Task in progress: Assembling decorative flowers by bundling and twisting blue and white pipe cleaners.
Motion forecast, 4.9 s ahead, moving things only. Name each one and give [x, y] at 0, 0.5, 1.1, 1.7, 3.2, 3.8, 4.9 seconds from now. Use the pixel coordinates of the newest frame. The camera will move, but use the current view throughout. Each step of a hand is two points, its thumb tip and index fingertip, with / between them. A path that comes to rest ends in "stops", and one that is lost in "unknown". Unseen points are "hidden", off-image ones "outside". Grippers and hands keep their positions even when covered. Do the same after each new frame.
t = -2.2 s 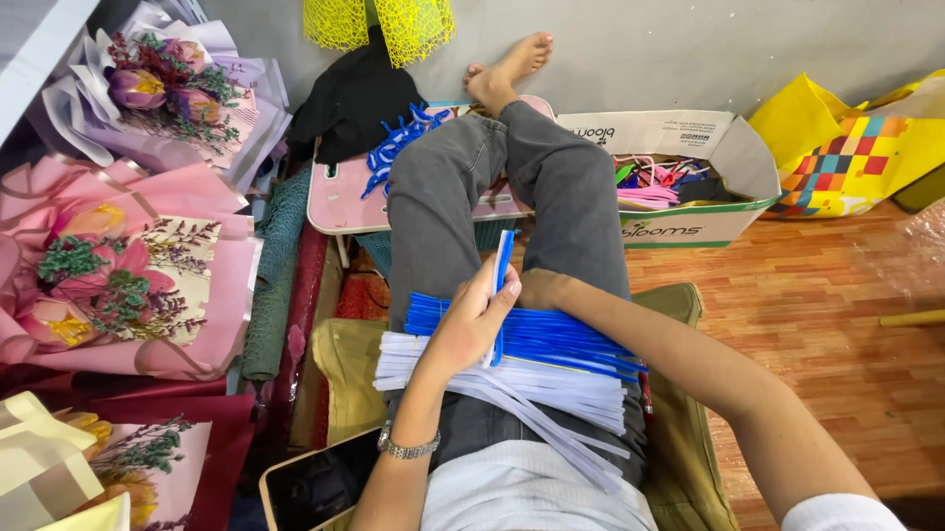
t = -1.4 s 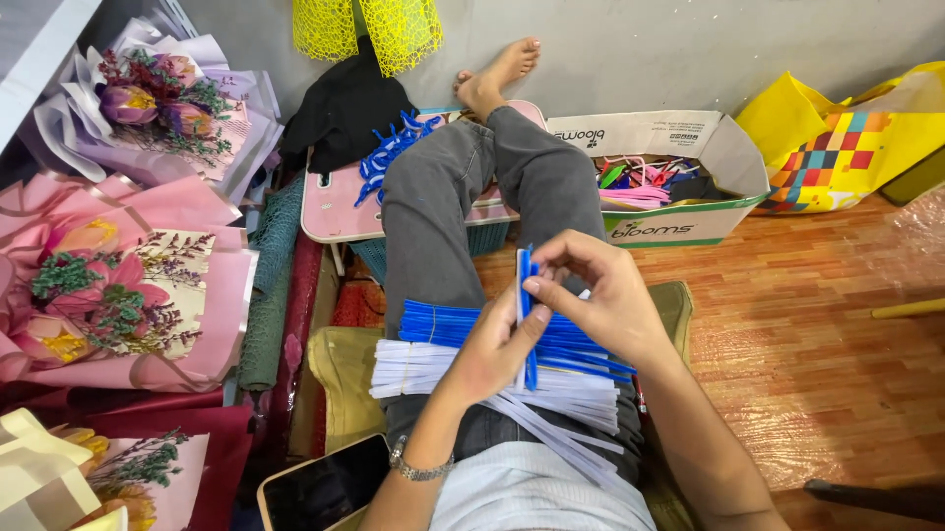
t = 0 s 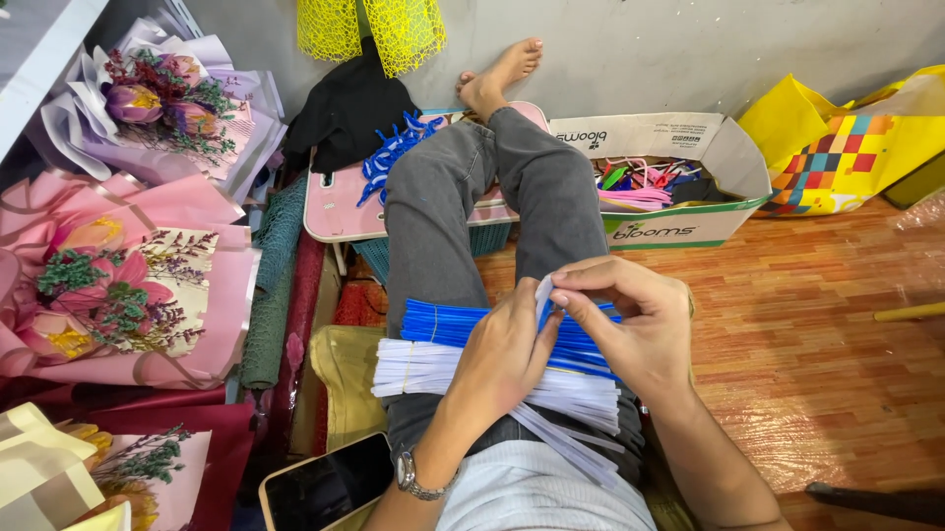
left hand: [557, 315]/[545, 296] [570, 320]/[555, 296] [568, 324]/[553, 302] [545, 311]/[562, 304] [546, 318]/[556, 304] [543, 313]/[551, 300] [549, 316]/[555, 310]
right hand: [554, 295]/[556, 281] [561, 287]/[566, 265] [556, 287]/[551, 282] [559, 296]/[563, 266] [546, 308]/[557, 298] [536, 306]/[544, 296] [544, 311]/[550, 297]

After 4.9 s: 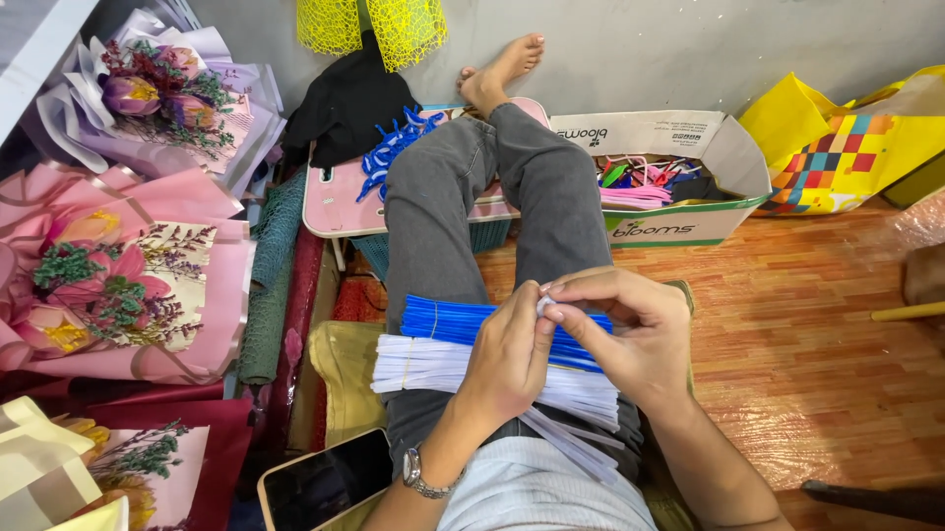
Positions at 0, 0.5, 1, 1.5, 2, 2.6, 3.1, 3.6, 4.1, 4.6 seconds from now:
small bunch of blue and white pipe cleaners: [543, 308] [523, 296] [466, 313] [473, 316] [456, 327] [453, 338] [438, 346] [439, 344] [413, 317] [478, 325]
left hand: [551, 314]/[556, 307] [520, 298]/[543, 322] [379, 301]/[417, 304] [390, 303]/[422, 314] [372, 309]/[400, 321] [370, 324]/[403, 338] [348, 347]/[377, 355] [352, 347]/[385, 355] [357, 283]/[389, 274] [452, 264]/[485, 245]
right hand: [546, 308]/[553, 295] [540, 305]/[532, 283] [481, 333]/[485, 289] [479, 326]/[474, 324] [473, 333]/[460, 327] [475, 338]/[474, 353] [470, 352]/[442, 329] [469, 346]/[453, 333] [484, 412]/[459, 319] [512, 356]/[477, 352]

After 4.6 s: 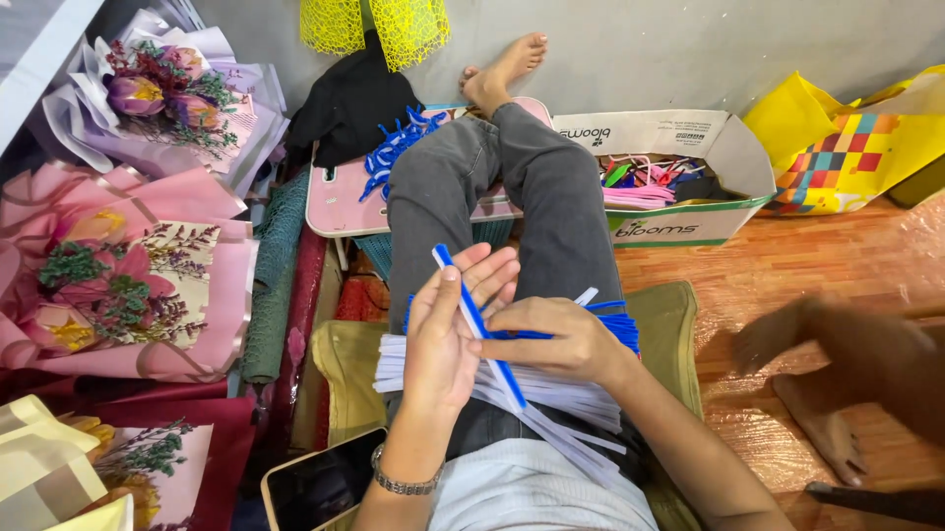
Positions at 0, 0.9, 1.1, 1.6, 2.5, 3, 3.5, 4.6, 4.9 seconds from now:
small bunch of blue and white pipe cleaners: [478, 326] [496, 284] [499, 282] [499, 273] [486, 290] [495, 307] [477, 287] [472, 293] [479, 295]
left hand: [453, 265]/[486, 246] [492, 269]/[529, 258] [496, 270]/[530, 258] [510, 277]/[535, 254] [470, 286]/[491, 304] [489, 302]/[509, 324] [453, 286]/[474, 299] [451, 293]/[470, 306] [459, 297]/[482, 308]
right hand: [512, 357]/[477, 353] [499, 310]/[507, 323] [500, 298]/[506, 317] [503, 283]/[509, 315] [498, 298]/[502, 285] [520, 290]/[515, 315] [501, 293]/[496, 292] [511, 283]/[490, 309] [516, 281]/[499, 304]

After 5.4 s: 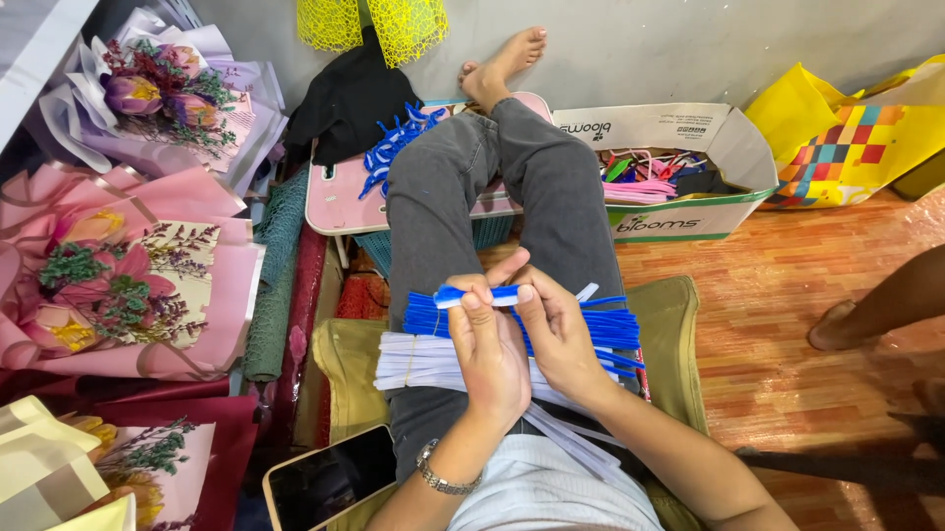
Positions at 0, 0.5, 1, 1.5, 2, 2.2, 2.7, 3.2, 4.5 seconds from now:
small bunch of blue and white pipe cleaners: [483, 296] [481, 284] [497, 271] [494, 277] [498, 276] [500, 275] [493, 277] [490, 269] [476, 267]
left hand: [463, 289]/[489, 306] [469, 276]/[494, 282] [479, 268]/[515, 247] [458, 264]/[505, 259] [464, 262]/[509, 235] [462, 260]/[512, 236] [505, 265]/[510, 237] [503, 265]/[520, 247] [480, 261]/[491, 252]
right hand: [525, 283]/[510, 315] [524, 271]/[511, 301] [514, 279]/[510, 266] [506, 282]/[501, 272] [515, 278]/[512, 263] [517, 279]/[515, 267] [516, 275]/[510, 262] [513, 277]/[513, 266] [557, 293]/[560, 291]

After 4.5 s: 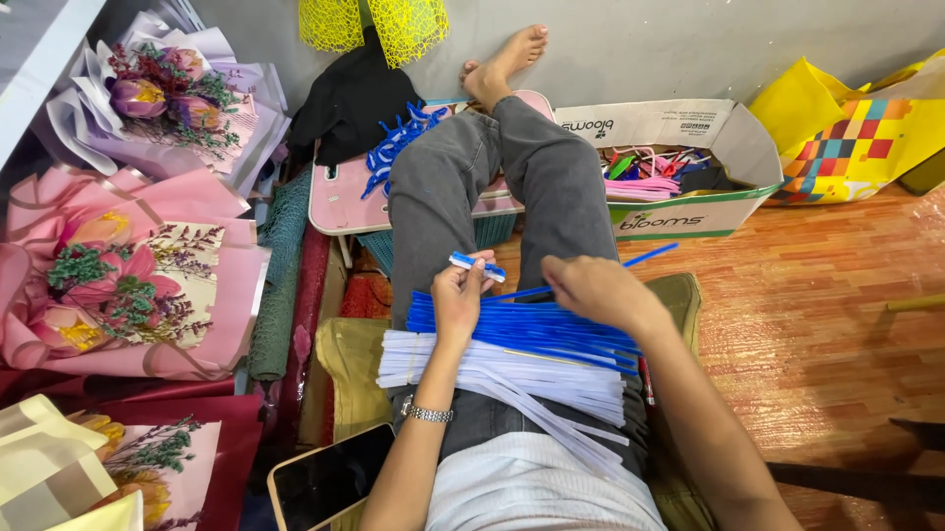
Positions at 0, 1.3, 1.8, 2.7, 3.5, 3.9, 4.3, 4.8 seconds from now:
small bunch of blue and white pipe cleaners: [477, 267] [531, 288] [524, 277] [417, 259] [316, 289] [307, 294] [311, 295] [347, 255]
single blue pipe cleaner: [583, 279] [600, 275] [592, 285] [498, 249] [415, 292] [408, 295] [412, 295] [433, 272]
left hand: [481, 261]/[492, 251] [548, 288]/[558, 281] [536, 280]/[554, 277] [402, 252]/[442, 247] [296, 291]/[335, 274] [288, 296]/[328, 280] [292, 297]/[333, 278] [337, 249]/[384, 263]
right hand: [558, 293]/[562, 290] [555, 307]/[553, 308] [534, 314]/[544, 305] [551, 263]/[529, 237] [483, 328]/[477, 321] [476, 331]/[473, 328] [475, 329]/[474, 325] [499, 303]/[496, 300]

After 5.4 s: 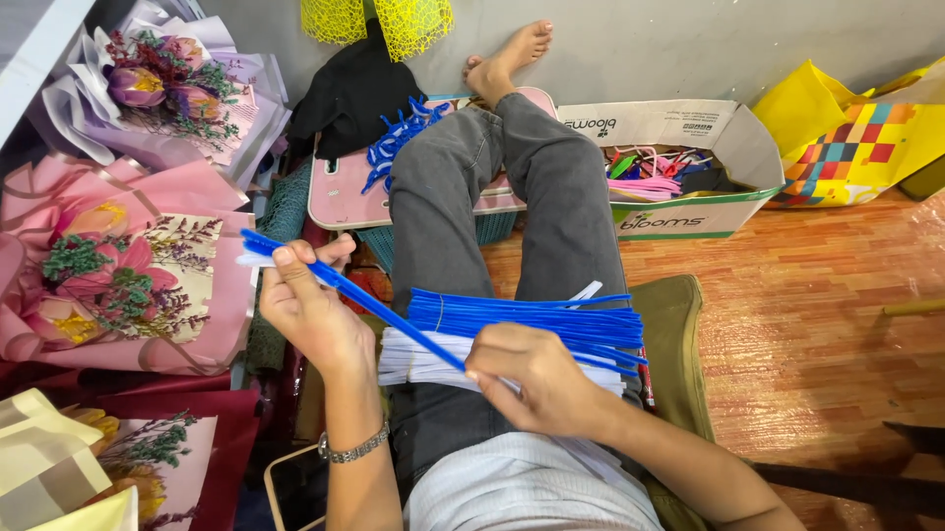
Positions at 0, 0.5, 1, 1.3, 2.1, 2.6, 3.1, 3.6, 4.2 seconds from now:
small bunch of blue and white pipe cleaners: [292, 261] [346, 246] [485, 259] [496, 252] [501, 245] [508, 250] [519, 257] [497, 248] [498, 248]
single blue pipe cleaner: [396, 320] [446, 301] [570, 356] [579, 357] [565, 333] [561, 322] [559, 324] [571, 339] [568, 351]
left hand: [277, 252]/[315, 258] [331, 232]/[363, 240] [490, 252]/[515, 251] [515, 258]/[526, 257] [511, 264]/[514, 254] [522, 263]/[526, 270] [531, 273]/[528, 282] [518, 266]/[518, 267] [521, 264]/[522, 261]
right hand: [470, 369]/[477, 385] [511, 338]/[499, 310] [533, 321]/[508, 307] [555, 321]/[522, 304] [556, 293]/[524, 294] [528, 280]/[534, 267] [533, 285]/[541, 276] [537, 286]/[525, 285] [550, 311]/[522, 306]

